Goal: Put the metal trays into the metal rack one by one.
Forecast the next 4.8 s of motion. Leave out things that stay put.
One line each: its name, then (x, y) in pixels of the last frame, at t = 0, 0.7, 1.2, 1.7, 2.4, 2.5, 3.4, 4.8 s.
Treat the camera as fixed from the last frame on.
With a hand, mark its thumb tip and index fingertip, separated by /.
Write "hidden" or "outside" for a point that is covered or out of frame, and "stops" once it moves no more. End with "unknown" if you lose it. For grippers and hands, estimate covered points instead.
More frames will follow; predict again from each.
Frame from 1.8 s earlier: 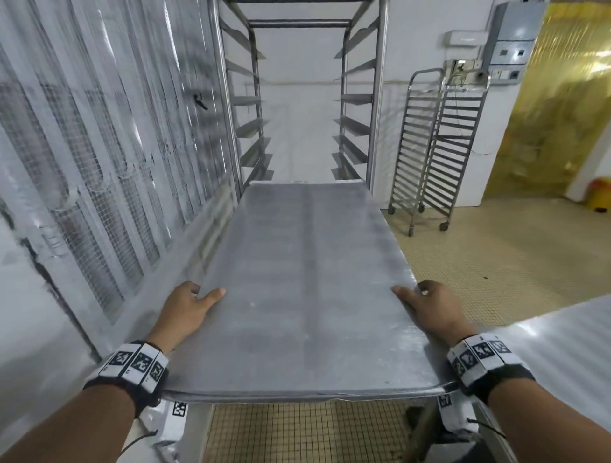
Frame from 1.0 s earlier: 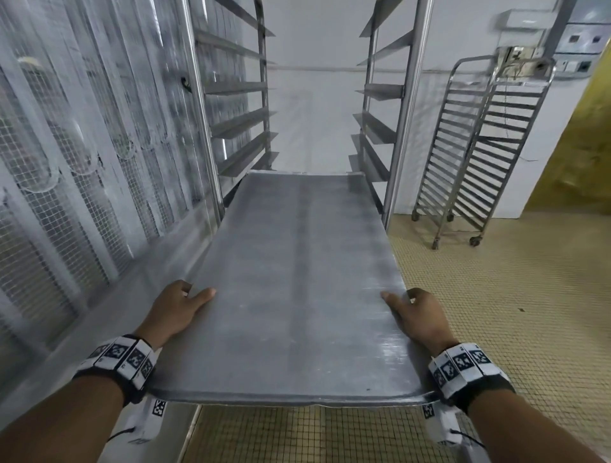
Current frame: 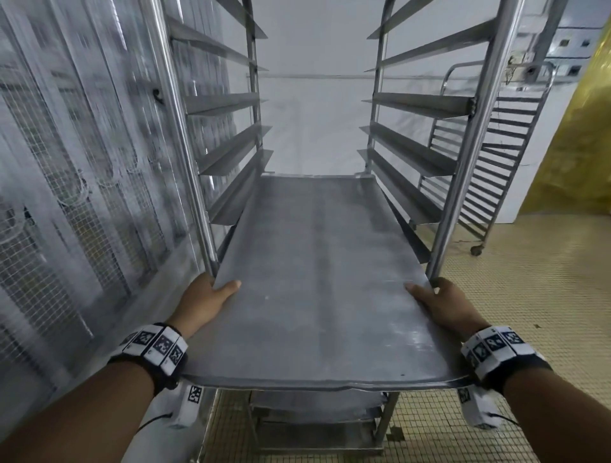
flat metal tray: (322, 263) (329, 268) (340, 275) (335, 243) (319, 205) (319, 206) hidden hidden
left hand: (241, 281)/(233, 286) (261, 322)/(246, 300) (313, 391)/(296, 365) (311, 330)/(300, 314) (308, 266)/(304, 260) (320, 267)/(317, 265) outside unknown
right hand: (407, 283)/(418, 300) (422, 314)/(422, 308) (385, 388)/(385, 366) (375, 326)/(371, 317) (365, 261)/(357, 258) (373, 265)/(365, 262) unknown

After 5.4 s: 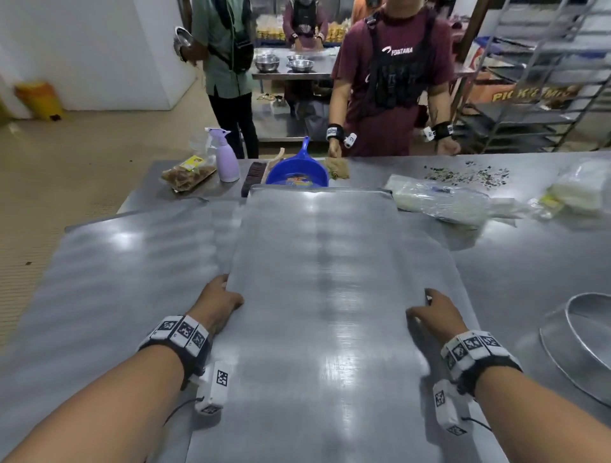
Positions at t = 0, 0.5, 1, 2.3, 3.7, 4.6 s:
flat metal tray: (327, 310) (384, 309) (390, 290) (397, 304) (411, 332) (406, 367)
left hand: (240, 301)/(240, 282) (285, 299)/(292, 286) (301, 285)/(304, 272) (303, 304)/(301, 288) (296, 359)/(306, 346) (290, 372)/(287, 358)
right hand: (408, 312)/(425, 294) (463, 329)/(465, 317) (466, 311)/(468, 300) (468, 323)/(467, 316) (476, 331)/(474, 321) (491, 374)/(486, 353)

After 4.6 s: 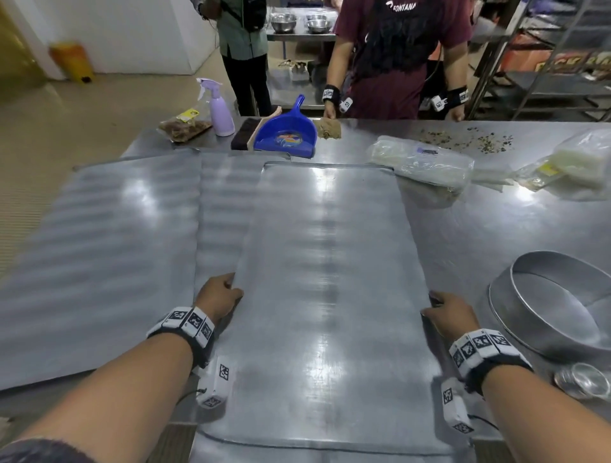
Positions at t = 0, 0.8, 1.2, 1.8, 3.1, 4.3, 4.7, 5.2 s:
flat metal tray: (327, 286) (325, 298) (338, 316) (340, 339) (352, 371) (383, 433) (350, 393) (150, 274)
left hand: (240, 293)/(241, 283) (282, 427)/(275, 398) outside/(289, 462) (227, 455)/(200, 429) outside/(220, 428) outside/(234, 454) (218, 452)/(188, 437) outside
right hand: (425, 313)/(428, 297) (378, 458)/(389, 439) outside (468, 459)/(490, 436) outside/(483, 448) (520, 447)/outside (501, 418)/(507, 426) (342, 268)/(358, 266)

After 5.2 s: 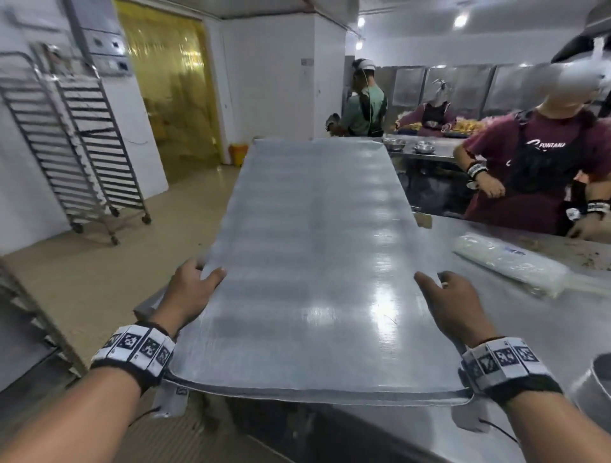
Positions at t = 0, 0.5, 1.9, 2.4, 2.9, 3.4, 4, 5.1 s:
flat metal tray: (319, 248) (217, 230) outside outside outside outside outside outside
left hand: (224, 267)/(217, 273) (104, 280)/(87, 292) outside outside outside outside outside outside
right hand: (420, 273)/(430, 283) (309, 225)/(321, 241) (33, 328)/(81, 322) (18, 290)/(57, 289) outside/(20, 289) outside outside outside

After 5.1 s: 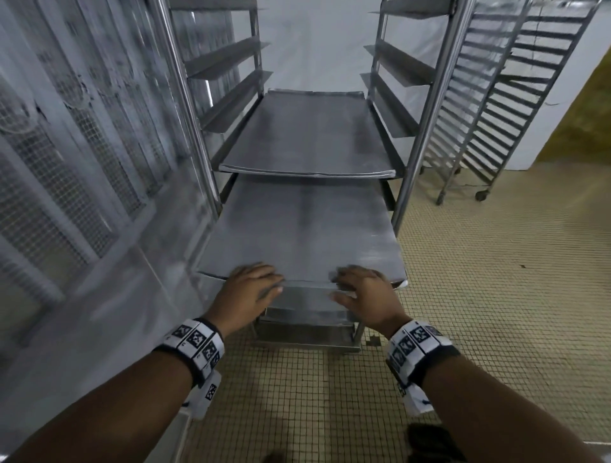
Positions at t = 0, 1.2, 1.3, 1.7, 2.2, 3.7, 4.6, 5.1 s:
flat metal tray: (305, 212) (305, 191) (305, 191) (303, 191) (300, 193) hidden hidden hidden
left hand: (284, 290)/(282, 279) (288, 224)/(287, 225) (288, 218)/(288, 219) (287, 206)/(286, 207) (290, 210)/(291, 206) outside outside outside
right hand: (330, 294)/(331, 278) (335, 224)/(333, 219) (336, 219)/(333, 215) (332, 208)/(332, 203) (336, 216)/(332, 203) outside outside unknown

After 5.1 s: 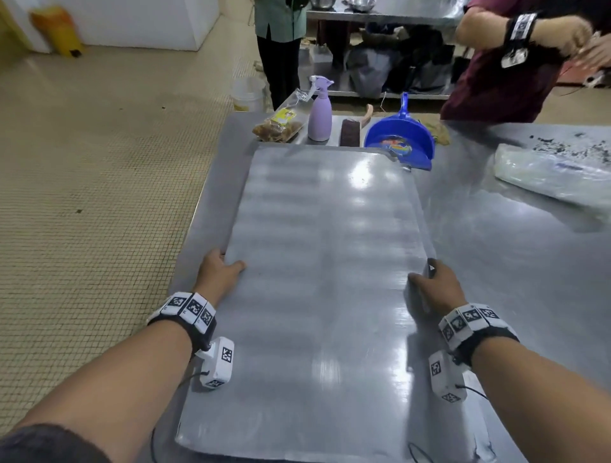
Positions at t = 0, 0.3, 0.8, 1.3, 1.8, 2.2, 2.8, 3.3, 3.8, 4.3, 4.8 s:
flat metal tray: (325, 277) (336, 281) (347, 282) (377, 318) (400, 333) (399, 330) (399, 336) (414, 344) (444, 363) (445, 366) (461, 423)
left hand: (244, 262)/(235, 256) (255, 266)/(252, 256) (264, 275)/(265, 266) (288, 317)/(286, 307) (298, 362)/(303, 352) (299, 358)/(305, 344) (309, 412)/(300, 390) (331, 434)/(313, 421) outside outside/(326, 452) outside
right hand: (412, 276)/(422, 276) (419, 293)/(425, 289) (433, 297)/(442, 294) (474, 333)/(484, 330) (494, 339)/(497, 325) (500, 348)/(504, 350) (521, 413)/(522, 385) (534, 410)/(529, 382) (554, 417)/(546, 388) (562, 439)/(558, 418) outside

